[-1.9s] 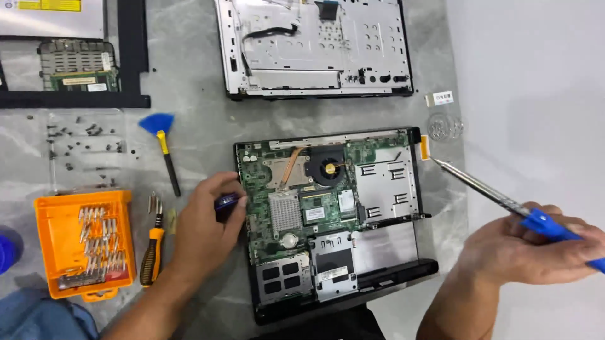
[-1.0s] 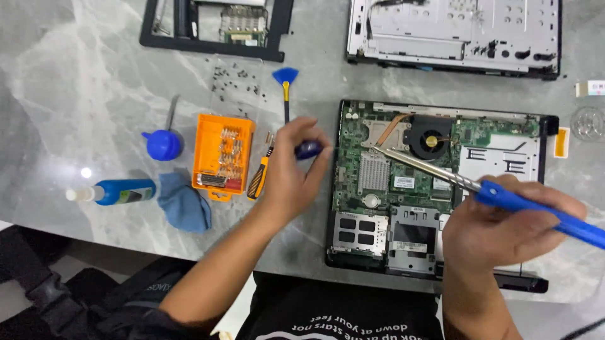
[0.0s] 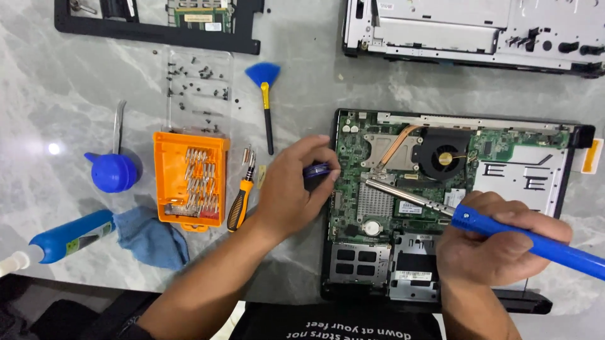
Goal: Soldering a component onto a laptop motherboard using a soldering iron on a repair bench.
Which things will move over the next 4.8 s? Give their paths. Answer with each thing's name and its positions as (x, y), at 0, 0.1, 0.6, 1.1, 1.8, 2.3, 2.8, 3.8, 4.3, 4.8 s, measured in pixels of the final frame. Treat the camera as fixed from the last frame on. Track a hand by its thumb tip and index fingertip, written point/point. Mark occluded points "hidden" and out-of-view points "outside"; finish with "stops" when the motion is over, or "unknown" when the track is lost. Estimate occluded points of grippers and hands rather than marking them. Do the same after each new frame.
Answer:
left hand: (338, 170)/(334, 156) (337, 170)/(333, 152) (336, 172)/(329, 149) (336, 172)/(325, 143) stops

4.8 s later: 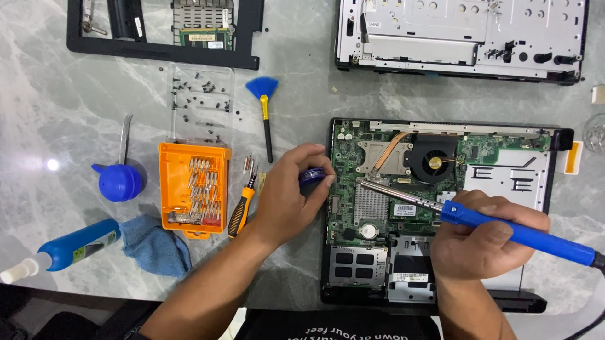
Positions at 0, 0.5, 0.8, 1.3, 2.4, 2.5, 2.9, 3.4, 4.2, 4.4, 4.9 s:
left hand: (332, 178)/(322, 150) (333, 177)/(322, 149) (333, 178)/(323, 151) (335, 180)/(330, 154) stops
right hand: (502, 227)/(493, 213) (501, 225)/(490, 213) (500, 224)/(491, 213) (492, 225)/(485, 211) (490, 223)/(484, 210) (493, 223)/(485, 211) (490, 221)/(482, 211) (491, 221)/(482, 210) stops

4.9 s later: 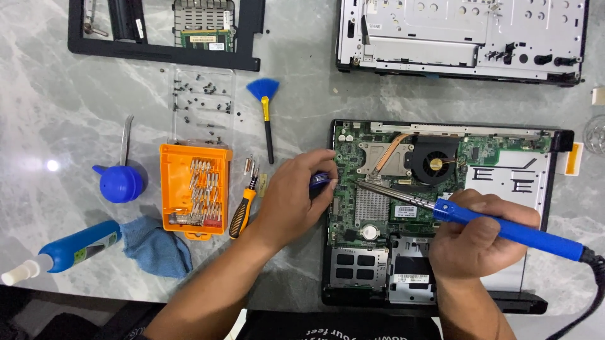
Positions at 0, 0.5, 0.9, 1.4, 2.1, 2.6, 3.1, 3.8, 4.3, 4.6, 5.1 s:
left hand: (337, 184)/(335, 158) (338, 183)/(335, 157) (339, 185)/(335, 156) (337, 183)/(336, 158) (338, 185)/(335, 157) (336, 183)/(336, 157) (331, 189)/(317, 151) (331, 185)/(320, 174) (335, 185)/(330, 176) stops
right hand: (493, 220)/(485, 207) (491, 222)/(482, 208) (491, 221)/(481, 208) (493, 221)/(484, 210) (496, 223)/(485, 211) (497, 223)/(487, 211) (505, 224)/(494, 211) (502, 223)/(493, 213) (494, 221)/(486, 209) stops

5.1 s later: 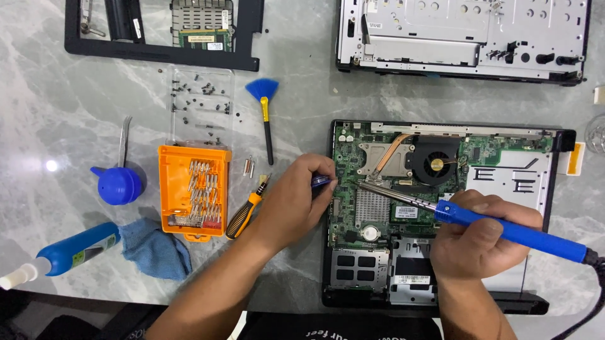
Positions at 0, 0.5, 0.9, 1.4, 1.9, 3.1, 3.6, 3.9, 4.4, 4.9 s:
blue soldering iron: (470, 219) (470, 219) (470, 219) (470, 218) (480, 220) (482, 211) (495, 219) (467, 224) (463, 217) (463, 213)
left hand: (335, 185)/(331, 173) (335, 184)/(332, 177) (337, 183)/(333, 178) (336, 185)/(331, 175) (333, 181)/(331, 179) (330, 183)/(326, 185) (332, 185)/(331, 181) (332, 183)/(330, 183) (332, 184)/(326, 186) (331, 186)/(325, 186)
right hand: (495, 223)/(486, 213) (493, 222)/(485, 211) (493, 221)/(486, 209) (494, 222)/(486, 209) (507, 227)/(499, 212) (523, 219)/(512, 205) (532, 243)/(514, 230) (498, 242)/(495, 219) (492, 230)/(491, 216) (494, 223)/(489, 211)

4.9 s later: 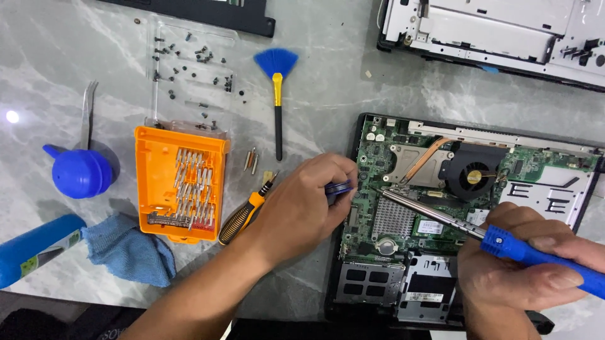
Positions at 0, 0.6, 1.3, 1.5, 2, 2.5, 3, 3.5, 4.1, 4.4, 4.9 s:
blue soldering iron: (511, 247) (510, 245) (515, 249) (524, 255) (520, 257) (522, 259) (519, 257) (520, 256) (532, 315) (495, 320) (483, 321)
left hand: (353, 196)/(346, 196) (353, 194)/(343, 196) (355, 193)/(349, 192) (355, 194)/(354, 192) (354, 201)/(344, 181) stops
right hand: (561, 273)/(540, 247) (557, 269)/(540, 247) (562, 272)/(548, 245) (563, 275)/(545, 243) (554, 267)/(539, 246) (562, 271)/(540, 244) (558, 269)/(539, 243) (560, 268)/(539, 243) outside/(561, 310) outside/(502, 303) outside/(489, 302)

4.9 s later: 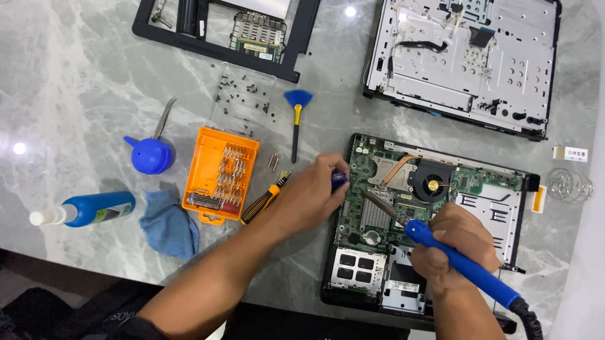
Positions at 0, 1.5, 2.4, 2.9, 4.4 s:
right hand: (436, 253)/(439, 237) (442, 246)/(440, 231) (443, 245)/(443, 229) (443, 250)/(446, 230) (450, 248)/(451, 228)

